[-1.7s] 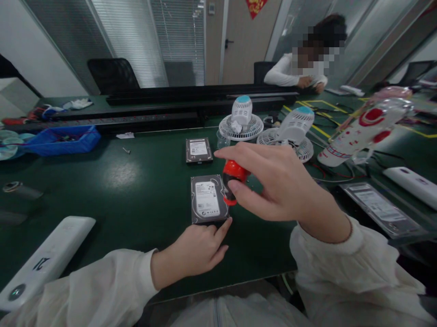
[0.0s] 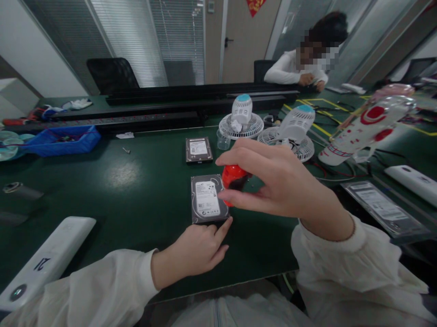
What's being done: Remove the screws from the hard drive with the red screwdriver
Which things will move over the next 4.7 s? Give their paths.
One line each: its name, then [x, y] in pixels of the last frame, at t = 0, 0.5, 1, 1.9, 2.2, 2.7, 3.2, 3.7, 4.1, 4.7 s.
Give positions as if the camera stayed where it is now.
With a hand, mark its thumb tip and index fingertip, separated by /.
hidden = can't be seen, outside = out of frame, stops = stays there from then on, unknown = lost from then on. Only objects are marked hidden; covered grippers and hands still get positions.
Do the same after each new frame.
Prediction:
right hand: [222, 192]/[218, 168] [228, 193]/[211, 167] [228, 191]/[210, 162] [232, 192]/[216, 171] [222, 193]/[218, 170] [229, 184]/[216, 163] [234, 180]/[212, 163] [228, 183]/[212, 159] [229, 180]/[215, 159] [230, 184]/[220, 163]

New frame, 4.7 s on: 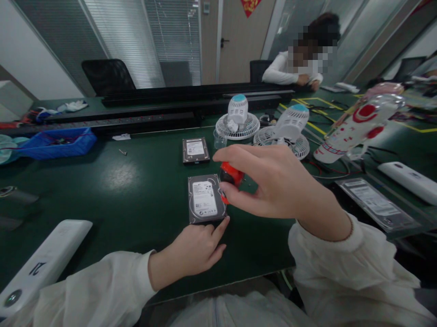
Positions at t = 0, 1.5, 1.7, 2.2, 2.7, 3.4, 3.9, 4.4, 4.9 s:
right hand: [224, 183]/[214, 163] [226, 179]/[208, 152] [219, 183]/[214, 160] [218, 184]/[218, 164] [216, 187]/[215, 162] [230, 180]/[208, 159] [224, 187]/[204, 164] [224, 189]/[202, 163] [223, 186]/[206, 162]

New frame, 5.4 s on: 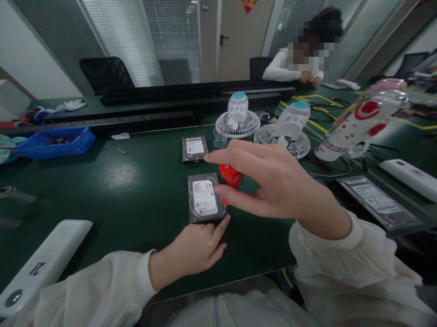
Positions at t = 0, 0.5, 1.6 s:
right hand: [217, 187]/[208, 164] [213, 195]/[209, 168] [221, 187]/[209, 166]

